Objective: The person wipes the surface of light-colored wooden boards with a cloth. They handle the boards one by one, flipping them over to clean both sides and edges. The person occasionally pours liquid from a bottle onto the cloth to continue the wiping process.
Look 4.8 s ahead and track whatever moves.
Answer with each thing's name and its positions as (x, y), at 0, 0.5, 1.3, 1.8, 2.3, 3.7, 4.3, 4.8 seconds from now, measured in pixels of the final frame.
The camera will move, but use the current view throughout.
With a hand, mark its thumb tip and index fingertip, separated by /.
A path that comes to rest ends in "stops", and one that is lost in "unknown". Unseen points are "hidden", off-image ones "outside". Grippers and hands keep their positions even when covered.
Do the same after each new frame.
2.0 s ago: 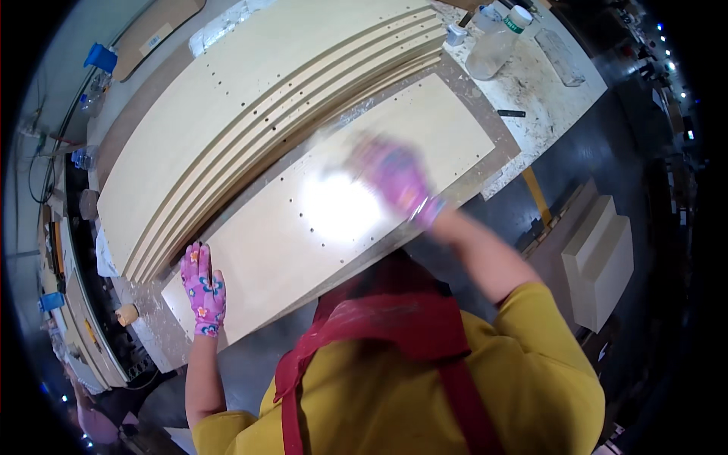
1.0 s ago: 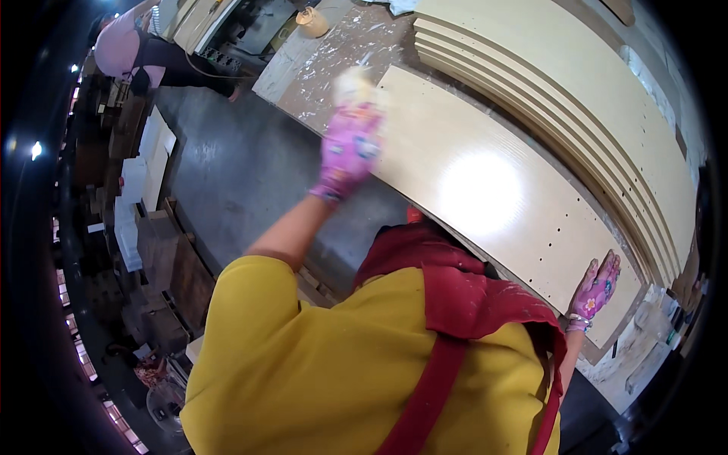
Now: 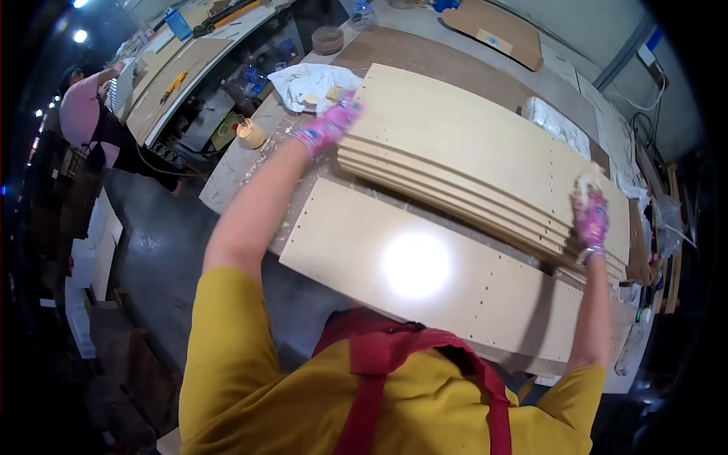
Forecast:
cream wiping cloth: (589, 182) (382, 49) (497, 102) (496, 142) (571, 170) (630, 275) (600, 335) (575, 351)
light wooden board with drilled holes: (512, 146) (512, 146) (512, 146) (512, 146) (512, 146) (512, 146) (526, 249) (480, 278)
left hand: (358, 95)/(357, 86) (284, 90)/(307, 93) (356, 105)/(360, 91) (331, 102)/(334, 91) (518, 118)/(514, 99) (527, 111)/(503, 106) (524, 181)/(508, 169) (457, 229)/(435, 232)
right hand: (578, 197)/(594, 187) (390, 68)/(397, 73) (501, 133)/(510, 124) (495, 159)/(503, 141) (568, 193)/(571, 184) (646, 275)/(642, 268) (608, 320)/(607, 315) (580, 347)/(581, 343)

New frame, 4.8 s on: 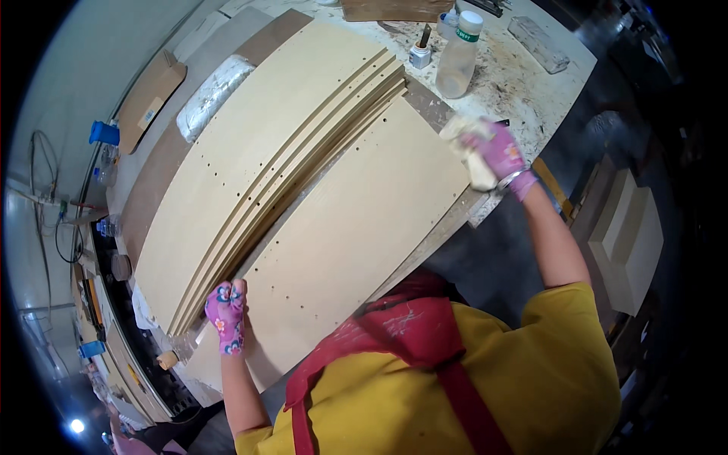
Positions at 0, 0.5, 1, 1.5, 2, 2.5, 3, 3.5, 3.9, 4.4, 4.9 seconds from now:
cream wiping cloth: (469, 148) (453, 136) (420, 129) (435, 142) (501, 213) (459, 209) (531, 72) (429, 31) (497, 53) (497, 142) (503, 166)
clear plastic bottle with green label: (458, 57) (458, 57) (458, 57) (458, 57) (458, 57) (458, 57) (458, 57) (454, 84) (448, 109) (440, 145) (431, 125)
light wooden board with drilled holes: (324, 239) (336, 249) (334, 241) stops
left hand: (238, 280)/(235, 299) (368, 195)/(352, 160) (378, 190)/(360, 154) (373, 188)/(358, 152) (387, 193)/(378, 155) (428, 189)/(432, 193) (409, 113)/(413, 119) (420, 90)/(404, 60) (450, 99)/(449, 76) (426, 163)/(454, 113) (439, 132)/(481, 105)
right hand: (466, 139)/(462, 134) (463, 155)/(467, 132) (431, 163)/(425, 150) (446, 182)/(439, 159) (529, 195)/(514, 178) (492, 183)/(477, 170) (555, 72)/(547, 53) (421, 46)/(422, 7) (490, 71)/(510, 32) (522, 141)/(498, 128) (532, 140)/(510, 128)

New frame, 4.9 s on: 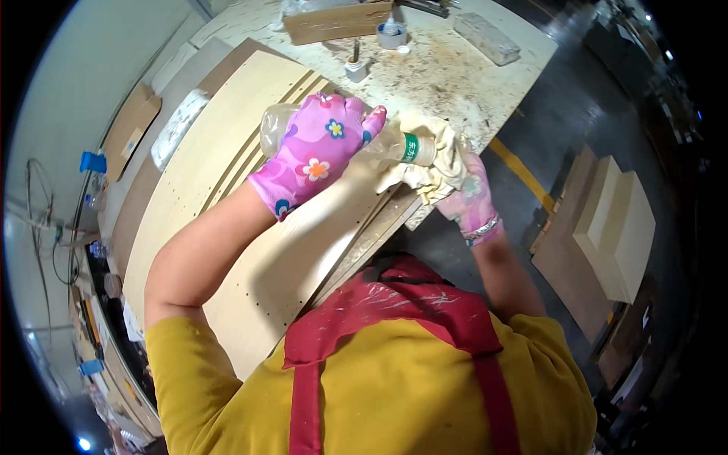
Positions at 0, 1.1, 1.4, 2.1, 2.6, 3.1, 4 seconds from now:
cream wiping cloth: (430, 165) (411, 172) (419, 164) (464, 160) (341, 173) (292, 283) (232, 371)
clear plastic bottle with green label: (347, 136) (325, 113) (358, 130) (398, 84) (406, 64) (406, 64) hidden
left hand: (343, 142)/(382, 110) (340, 114)/(363, 92) (364, 134)/(387, 108) (406, 84)/(382, 47) (238, 306)/(221, 286) (242, 298)/(225, 277) (196, 343)/(184, 327)
right hand: (459, 135)/(434, 127) (437, 148)/(408, 145) (433, 138)/(410, 133) (489, 158)/(480, 146) (354, 219)/(333, 202) (317, 311)/(300, 295) (255, 372)/(237, 379)

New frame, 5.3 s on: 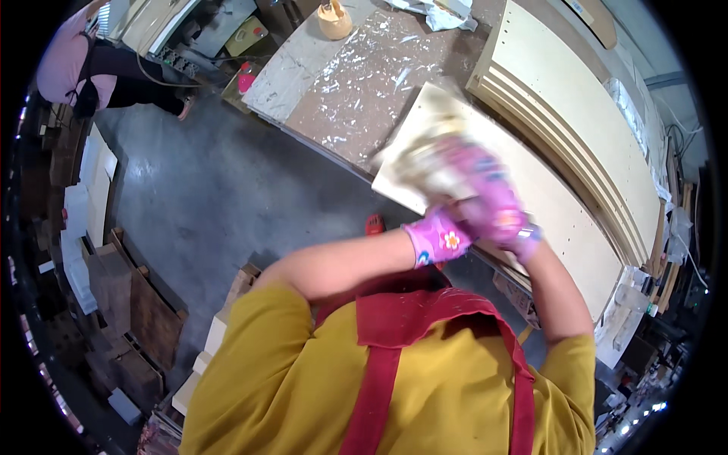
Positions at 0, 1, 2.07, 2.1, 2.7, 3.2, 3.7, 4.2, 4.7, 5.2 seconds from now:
cream wiping cloth: (423, 146) (427, 97) (407, 92) (407, 95) (408, 71) (418, 63) (554, 185) (599, 236) (599, 235) (588, 223)
left hand: (487, 236)/(499, 206) (483, 227)/(497, 209) (482, 239)/(502, 216) (481, 238)/(501, 216) (487, 224)/(506, 205) (483, 223)/(500, 208) (477, 240)/(506, 213) (448, 242)/(491, 213) (433, 235)/(469, 197) (443, 234)/(480, 200)
right hand: (451, 198)/(442, 154) (437, 139)/(434, 106) (420, 121)/(407, 98) (420, 122)/(406, 103) (421, 76)/(424, 65) (419, 90)/(420, 67) (558, 205)/(566, 184) (595, 243)/(602, 235) (593, 245)/(596, 233) (579, 236)/(588, 222)

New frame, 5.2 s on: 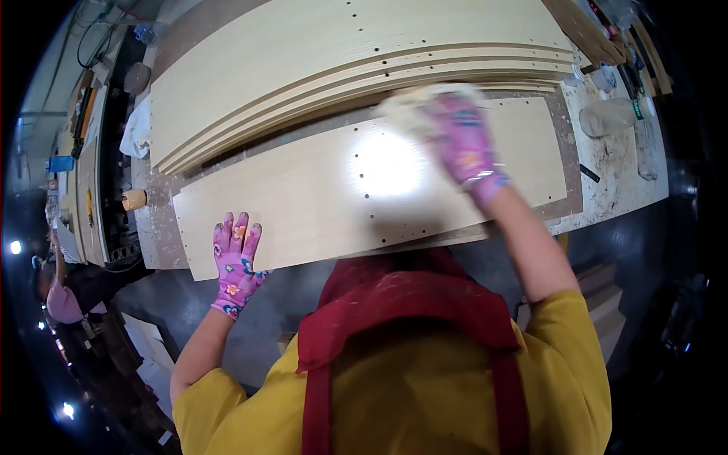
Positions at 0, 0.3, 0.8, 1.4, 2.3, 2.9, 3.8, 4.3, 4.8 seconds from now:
cream wiping cloth: (419, 108) (387, 117) (497, 100) (548, 96) (332, 127) (552, 114) (572, 147) (610, 142) (296, 73)
light wooden board with drilled holes: (370, 182) (370, 182) (370, 182) (370, 182) (370, 182) (370, 182) (370, 177) (370, 193) (336, 158)
left hand: (266, 263)/(256, 225) (269, 267)/(259, 227) (267, 268)/(258, 231) (272, 265)/(260, 225) (271, 266)/(258, 228) (262, 263)/(261, 232) (265, 260)/(272, 243) (230, 285)/(243, 258) (191, 211)/(187, 182)
right hand: (421, 132)/(419, 106) (396, 149)/(394, 119) (498, 110)/(504, 93) (544, 97)/(553, 90) (326, 137)/(324, 130) (557, 121)/(559, 118) (581, 152)/(583, 143) (630, 147)/(620, 139) (349, 140)/(321, 85)

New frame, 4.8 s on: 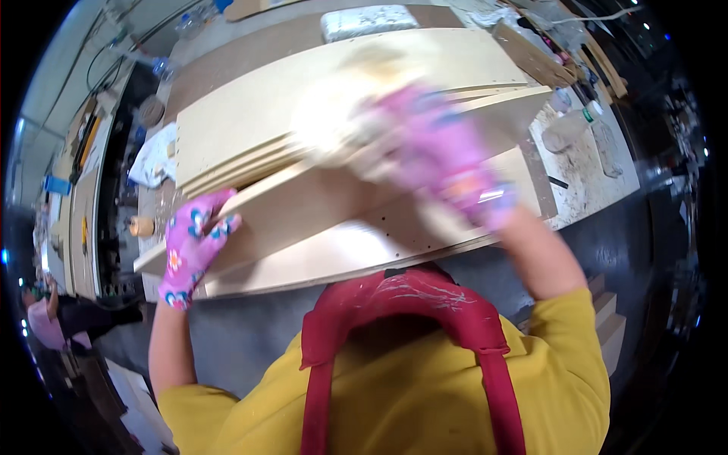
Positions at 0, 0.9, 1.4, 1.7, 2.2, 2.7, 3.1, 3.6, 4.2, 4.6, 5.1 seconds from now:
cream wiping cloth: (347, 108) (506, 117) (474, 126) (536, 114) (548, 110) (553, 115) (537, 118) (533, 137) (605, 143) (585, 105) (567, 143)
clear plastic bottle with green label: (569, 127) (569, 127) (569, 127) (569, 127) (569, 127) (569, 127) (569, 127) (569, 127) (569, 127) (566, 130) (539, 144)
light wooden board with drilled holes: (347, 193) (383, 196) (378, 183) (429, 163) (453, 151) (467, 155) (461, 177) (460, 173) (459, 186) (480, 206) (547, 172)
left hand: (234, 219)/(230, 194) (242, 254)/(229, 230) (240, 252)/(225, 230) (273, 253)/(255, 224) (435, 164)/(428, 140) (444, 171)/(441, 148) (436, 197)/(437, 167) (433, 198)/(435, 168) (420, 222)/(436, 187) (447, 242)/(454, 210) (571, 171)/(563, 165)
right hand: (382, 159)/(365, 118) (515, 119)/(510, 108) (469, 133)/(475, 111) (548, 116)/(547, 115) (546, 110)/(544, 97) (561, 116)/(560, 109) (527, 146)/(525, 137) (555, 138)/(540, 131) (616, 150)/(610, 138) (582, 106)/(585, 93) (585, 137)/(578, 125)

